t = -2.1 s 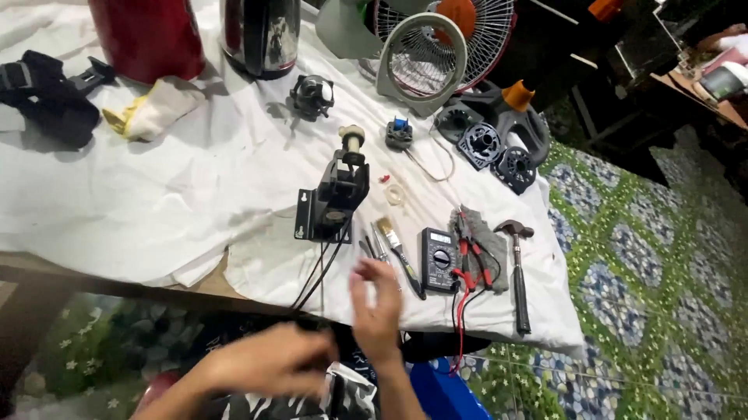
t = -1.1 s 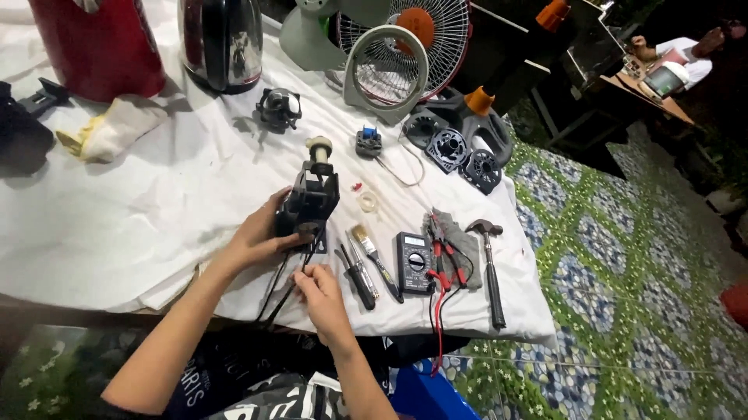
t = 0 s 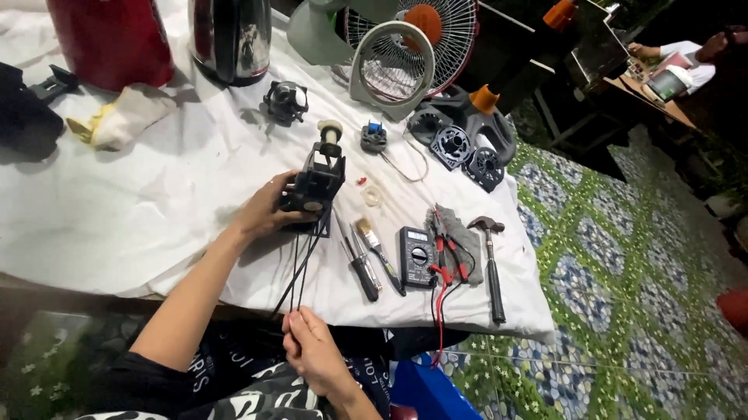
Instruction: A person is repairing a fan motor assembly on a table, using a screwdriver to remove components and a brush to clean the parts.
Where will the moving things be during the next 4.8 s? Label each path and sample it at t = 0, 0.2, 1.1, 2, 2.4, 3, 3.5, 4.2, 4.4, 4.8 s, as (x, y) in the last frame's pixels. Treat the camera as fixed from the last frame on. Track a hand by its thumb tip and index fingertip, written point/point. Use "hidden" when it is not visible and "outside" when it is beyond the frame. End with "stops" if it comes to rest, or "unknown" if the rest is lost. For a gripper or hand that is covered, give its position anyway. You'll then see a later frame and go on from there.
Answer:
small paintbrush: (379, 251) (379, 251) (379, 251) (379, 251) (379, 251) (379, 251) (383, 235) (350, 242) (337, 254) (362, 232)
left hand: (311, 220)/(305, 176) (311, 219)/(303, 176) (305, 224)/(292, 182) (300, 229)/(290, 188) (300, 232)/(293, 204) (295, 212)/(280, 189) (337, 215)/(304, 157) (332, 215)/(302, 164) (331, 217)/(303, 164) (332, 222)/(303, 165)
right hand: (291, 314)/(285, 331) (292, 311)/(285, 329) (336, 200)/(334, 197) (317, 259)/(318, 244) (305, 252)/(313, 237) (402, 249)/(407, 242) (382, 251)/(383, 241) (355, 272)/(357, 256) (355, 275)/(357, 262) (387, 255)/(393, 248)

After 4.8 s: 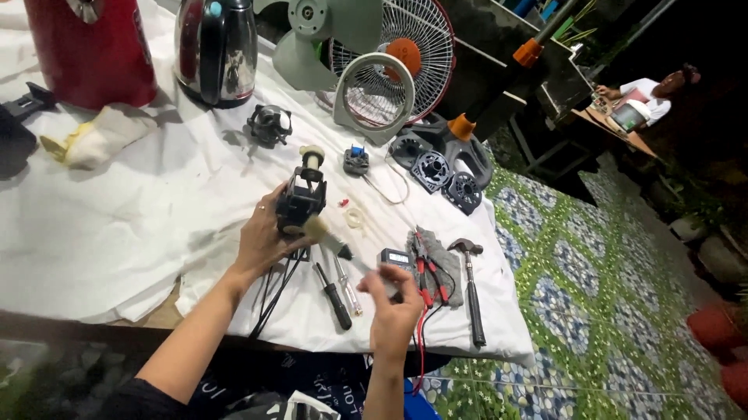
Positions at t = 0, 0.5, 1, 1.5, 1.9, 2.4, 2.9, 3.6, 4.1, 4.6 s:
small paintbrush: (344, 251) (369, 242) (350, 243) (344, 242) (332, 260) (327, 262) (359, 260) (272, 288) (275, 247) (308, 233)
left hand: (314, 241)/(286, 184) (318, 239)/(286, 184) (313, 238)/(285, 183) (295, 222)/(282, 184) (287, 219)/(284, 186) (284, 217)/(285, 185) (301, 233)/(286, 184) (301, 245)/(263, 205) stops
right hand: (368, 273)/(374, 267) (378, 265)/(403, 261) (356, 255)/(380, 246) (360, 251)/(353, 244) (340, 275)/(341, 267) (334, 286)/(337, 277) (375, 288)/(378, 278) (290, 315)/(289, 300) (284, 279)/(284, 266) (324, 260)/(324, 250)

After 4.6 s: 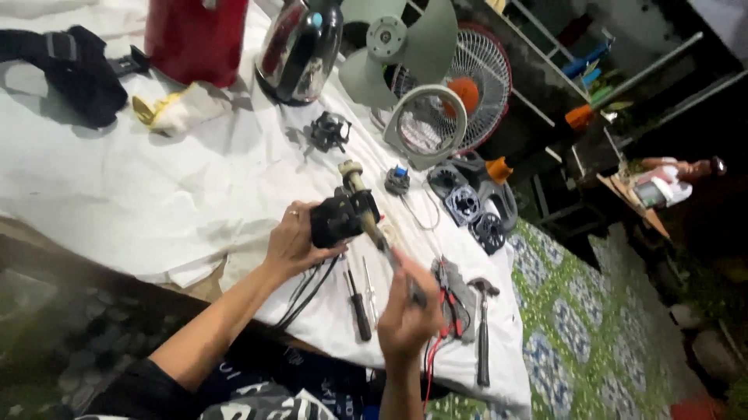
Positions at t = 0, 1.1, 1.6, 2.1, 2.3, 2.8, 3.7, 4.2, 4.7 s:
small paintbrush: (383, 246) (376, 246) (407, 265) (370, 218) (402, 189) (382, 177) (422, 231) (415, 249) (427, 262)
left hand: (343, 252)/(317, 209) (341, 254)/(318, 210) (341, 256)/(317, 210) (343, 255)/(318, 211) (342, 254)/(317, 211) (341, 255)/(319, 210) (366, 224)/(351, 174) (378, 196)/(365, 181) (356, 221)/(358, 195)
right hand: (388, 274)/(391, 265) (375, 275)/(373, 268) (406, 280)/(406, 271) (381, 243)/(382, 236) (410, 202)/(410, 195) (375, 158)/(379, 153) (457, 235)/(450, 232) (453, 257)/(445, 255) (461, 284)/(459, 281)

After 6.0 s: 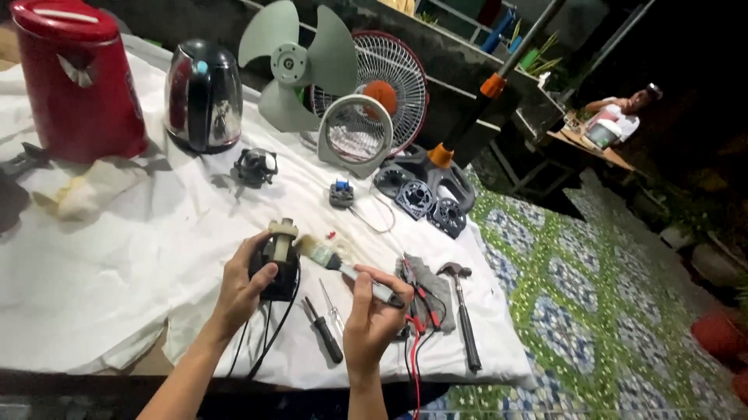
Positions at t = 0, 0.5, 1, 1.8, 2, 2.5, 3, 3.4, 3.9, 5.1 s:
black fan motor assembly with cord: (279, 265) (280, 252) (275, 250) (275, 250) (275, 250) (275, 250) (276, 252) (280, 244) (184, 258) (200, 281)
small paintbrush: (345, 268) (351, 288) (338, 289) (313, 289) (325, 285) (336, 286) (313, 297) (330, 299) (344, 293) (313, 292)
left hand: (273, 264)/(272, 232) (287, 221)/(285, 208) (261, 263)/(240, 235) (269, 305)/(250, 273) (270, 307)/(249, 272) (273, 307)/(249, 272) (272, 304)/(250, 273) (297, 273)/(258, 235) (155, 251)/(180, 242) (162, 274)/(192, 263)
right hand: (358, 279)/(369, 275) (368, 292)/(371, 291) (338, 298)/(340, 292) (305, 316)/(305, 304) (328, 312)/(320, 299) (322, 305)/(325, 297) (314, 310)/(317, 307) (332, 309)/(333, 306) (345, 306)/(345, 300) (305, 322)/(311, 302)

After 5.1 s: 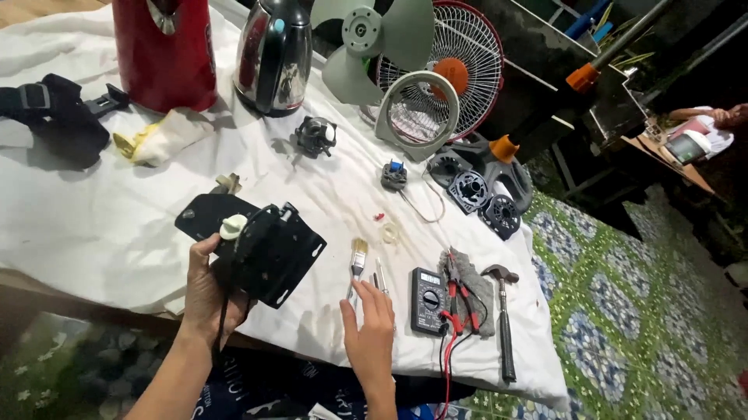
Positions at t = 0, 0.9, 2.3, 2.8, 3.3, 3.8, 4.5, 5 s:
black fan motor assembly with cord: (251, 245) (243, 244) (246, 262) (258, 266) (259, 265) (261, 270) (275, 278) (275, 263)
black-handled screwdriver: (378, 283) (378, 283) (380, 291) (381, 301) (336, 309) (333, 308) (328, 312) (335, 307)
left hand: (218, 234)/(246, 226) (236, 266)/(272, 245) (253, 281)/(253, 267) (266, 284)/(264, 264) (271, 283)/(273, 263) (275, 288)/(271, 257) (291, 303)/(281, 257) (290, 285)/(283, 245)
right hand: (344, 302)/(353, 283) (330, 318)/(335, 299) (376, 313)/(381, 300) (387, 316)/(389, 308) (342, 317)/(346, 308) (341, 315)/(342, 310) (343, 317)/(340, 313) (347, 315)/(331, 313)

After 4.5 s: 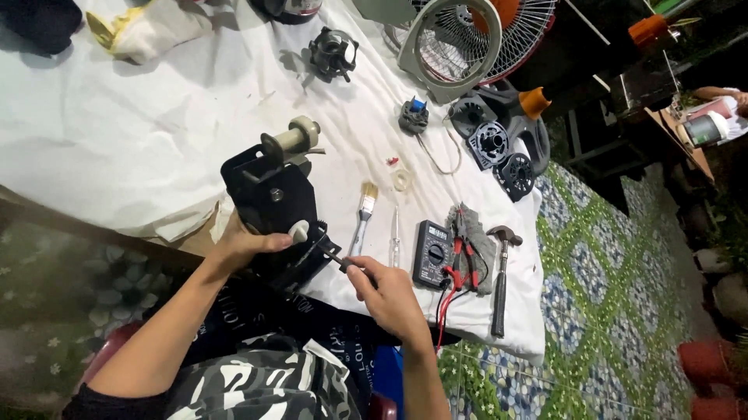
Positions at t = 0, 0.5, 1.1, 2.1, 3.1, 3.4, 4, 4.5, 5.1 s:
black fan motor assembly with cord: (278, 213) (281, 198) (288, 170) (281, 167) (283, 172) (290, 172) (286, 173) stops
black-handled screwdriver: (348, 266) (350, 261) (353, 227) (349, 225) (344, 219) (358, 226) (385, 222) (363, 236) (362, 235)
left hand: (295, 243)/(286, 192) (295, 224)/(290, 179) (300, 193)/(293, 147) (290, 188)/(290, 154) (296, 191)/(292, 150) (304, 199)/(297, 153) (306, 198)/(293, 148) (298, 193)/(285, 145) (298, 194)/(286, 144)
right hand: (353, 266)/(348, 260) (358, 265)/(341, 261) (354, 233)/(357, 226) (349, 233)/(355, 218) (351, 229)/(353, 219) (352, 232)/(357, 217) (375, 229)/(379, 220) (355, 237)/(358, 224) (357, 236)/(355, 221)

